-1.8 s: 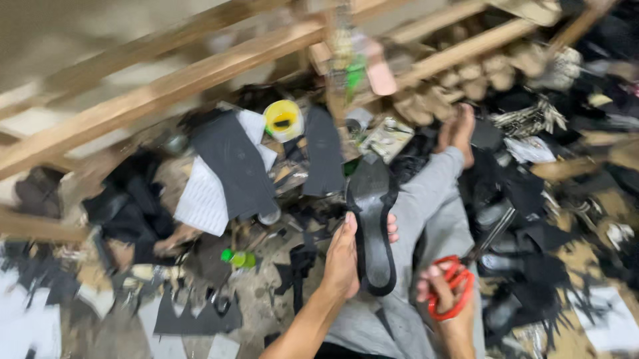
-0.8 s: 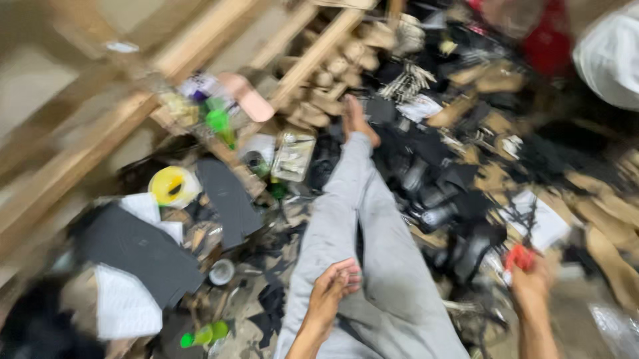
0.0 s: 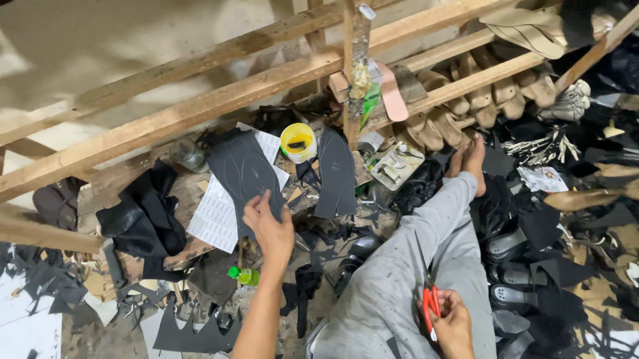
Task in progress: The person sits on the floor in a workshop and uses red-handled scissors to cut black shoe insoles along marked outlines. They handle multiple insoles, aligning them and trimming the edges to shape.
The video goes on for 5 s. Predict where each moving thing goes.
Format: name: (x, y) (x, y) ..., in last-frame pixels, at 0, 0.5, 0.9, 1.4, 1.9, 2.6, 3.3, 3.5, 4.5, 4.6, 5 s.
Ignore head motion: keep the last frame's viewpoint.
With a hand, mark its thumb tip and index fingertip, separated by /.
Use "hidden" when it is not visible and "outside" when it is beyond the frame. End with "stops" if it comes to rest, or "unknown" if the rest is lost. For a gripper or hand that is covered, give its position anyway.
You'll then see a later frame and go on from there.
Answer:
red-handled scissors: (428, 291) (443, 294) (442, 292) (441, 291) (442, 291) (441, 290) (483, 288) (454, 286) (421, 302) (421, 303) (423, 297)
black insole sheet with marked outline: hidden hidden hidden hidden (247, 187) (247, 179) (407, 259) (376, 234) (364, 217) (365, 217) (364, 226)
cut black insole: (250, 182) (250, 182) (250, 182) (251, 175) (328, 174) (353, 172) stops
left hand: (286, 209)/(268, 191) (340, 202)/(322, 185) (300, 195)/(275, 177) (278, 208)/(238, 183) (335, 205)/(302, 172) (281, 192)/(236, 169) (396, 280)/(394, 268) (396, 257)/(396, 246) (402, 239)/(396, 234) (402, 239)/(397, 235) (405, 248)/(398, 243)
right hand: (413, 287)/(428, 275) (419, 283)/(432, 279) (418, 286)/(433, 280) (418, 284)/(434, 279) (417, 286)/(434, 280) (420, 287)/(437, 281) (446, 290)/(460, 283) (428, 292)/(432, 291) (403, 306)/(404, 306) (404, 302)/(406, 310) (405, 298)/(405, 306)

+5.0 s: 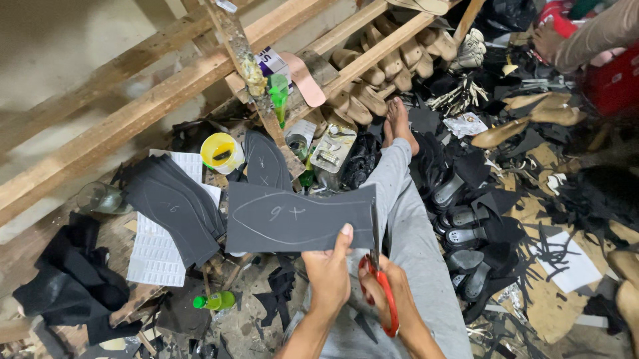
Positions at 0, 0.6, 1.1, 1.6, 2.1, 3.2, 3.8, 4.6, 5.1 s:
red-handled scissors: (377, 267) (385, 266) (385, 267) (379, 283) (379, 277) (382, 281) (382, 279) (387, 287) (384, 291)
black insole sheet with marked outline: (302, 218) (311, 228) (311, 208) (331, 180) (337, 179) (336, 178) (344, 194) (346, 213) (339, 222)
left hand: (348, 227)/(341, 224) (355, 240)/(348, 234) (344, 234)/(331, 220) (340, 211)/(336, 184) (350, 225)/(340, 186) (348, 225)/(338, 187) (356, 241)/(346, 200) (358, 237)/(352, 214) (348, 224)/(342, 210)
right hand: (362, 274)/(365, 281) (368, 267)/(366, 275) (374, 270)/(373, 279) (362, 290)/(365, 286) (361, 284)/(367, 279) (366, 282)/(377, 292) (368, 280)/(368, 277) (365, 285)/(374, 294) (367, 285)/(371, 298)

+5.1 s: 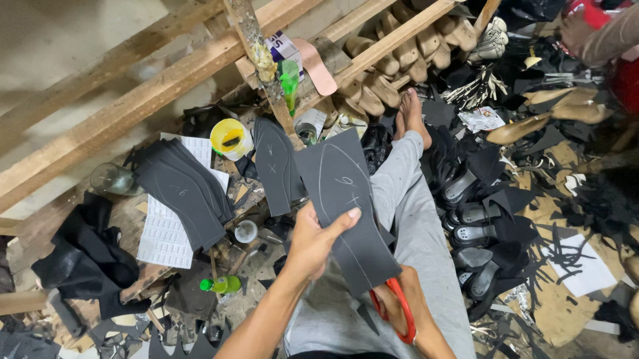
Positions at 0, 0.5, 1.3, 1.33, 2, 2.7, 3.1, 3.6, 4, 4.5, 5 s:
red-handled scissors: (390, 283) (404, 287) (397, 273) stops
black insole sheet with marked outline: (347, 211) (361, 224) (358, 241) (359, 241) (357, 256) (357, 259) (345, 253) (350, 268) (351, 276) (344, 280) (337, 280)
left hand: (356, 214)/(351, 200) (372, 230)/(370, 218) (363, 224)/(360, 214) (363, 226)/(360, 215) (364, 239)/(360, 226) (366, 243)/(363, 231) (356, 231)/(354, 218) (361, 235)/(361, 217) (366, 246)/(365, 232) (365, 256)/(367, 237) (363, 260)/(368, 241)
right hand: (373, 277)/(376, 290) (379, 268)/(373, 269) (384, 270)/(368, 268) (382, 272)/(368, 268) (380, 272)/(377, 275) (382, 275)/(372, 257) (374, 273)/(384, 290) (378, 274)/(376, 277) (378, 276)/(374, 273) stops

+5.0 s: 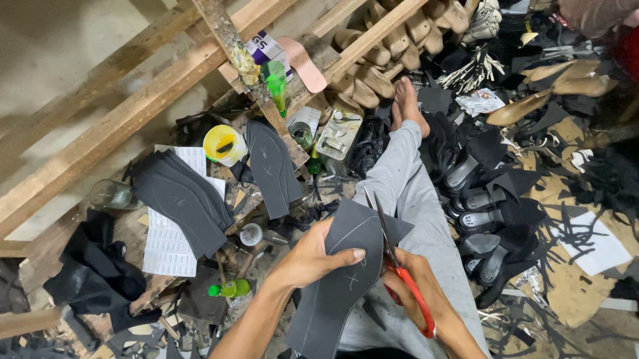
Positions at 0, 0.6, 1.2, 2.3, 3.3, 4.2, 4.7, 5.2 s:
black insole sheet with marked outline: (338, 278) (328, 279) (311, 277) (308, 197) (316, 185) (327, 194) (342, 208) (344, 212)
left hand: (362, 256)/(366, 236) (356, 261)/(363, 237) (334, 258)/(346, 237) (352, 218)/(350, 217) (354, 228)/(353, 217) (350, 225)/(348, 215) (363, 231)/(359, 219) (363, 235)/(360, 220)
right hand: (382, 272)/(373, 264) (379, 270)/(385, 278) (385, 282)/(393, 285) (369, 267)/(379, 280) (374, 270)/(385, 275) (374, 268)/(383, 283) (380, 269)/(378, 263) (378, 270)/(380, 277)

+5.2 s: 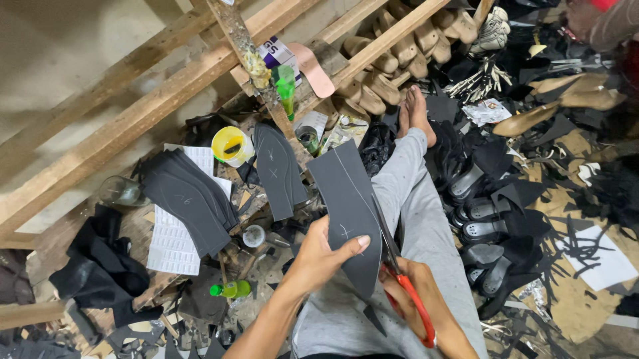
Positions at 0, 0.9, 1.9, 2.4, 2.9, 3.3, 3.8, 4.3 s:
red-handled scissors: (398, 275) (394, 281) (410, 284) (409, 289) (365, 339) (388, 329) stops
black insole sheet with marked outline: (348, 216) (349, 234) (376, 275) (378, 278) (371, 233) (413, 223) (404, 226) (426, 243)
black pointed shoe: hidden hidden hidden hidden (529, 292) (525, 283) (523, 305) (478, 241)
left hand: (367, 241)/(365, 225) (348, 210)/(355, 206) (372, 225)/(383, 222) (376, 225)/(367, 236) (369, 275)/(370, 235) (408, 255)/(411, 225) (397, 236)/(403, 229) (406, 231)/(414, 219)
right hand: (381, 276)/(383, 283) (383, 284)/(381, 285) (393, 281)/(376, 262) (391, 290)/(388, 290) (396, 334)/(397, 318) (486, 292)/(516, 291) (499, 300)/(512, 312) (482, 280)/(498, 258)

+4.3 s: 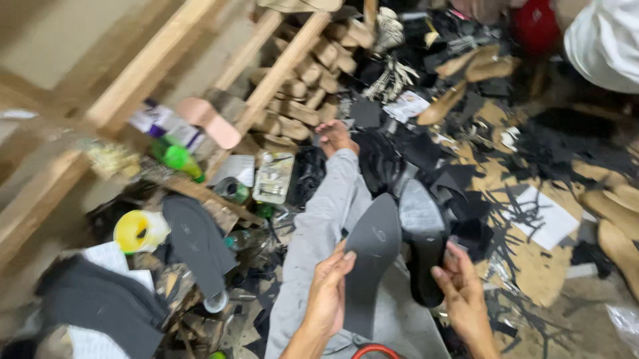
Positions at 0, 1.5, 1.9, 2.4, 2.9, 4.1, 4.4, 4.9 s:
black insole sheet with marked outline: (370, 261) (341, 268) (291, 297) (288, 304) (283, 300) (280, 293) (273, 291) (275, 299)
black pointed shoe: (423, 239) (272, 292) (261, 325) (264, 328) (266, 322) (268, 312) (262, 312) (259, 328)
left hand: (347, 256)/(354, 240) (279, 277)/(267, 240) (238, 290)/(257, 249) (263, 287)/(259, 253) (256, 284)/(264, 251) (248, 265)/(251, 249) (241, 263)/(242, 246) (254, 291)/(250, 264)
right hand: (440, 275)/(448, 248) (347, 277)/(349, 270) (319, 296)/(316, 286) (306, 303)/(304, 297) (296, 301)/(305, 287) (288, 332)/(290, 300) (293, 326)/(292, 297) (301, 317)/(310, 300)

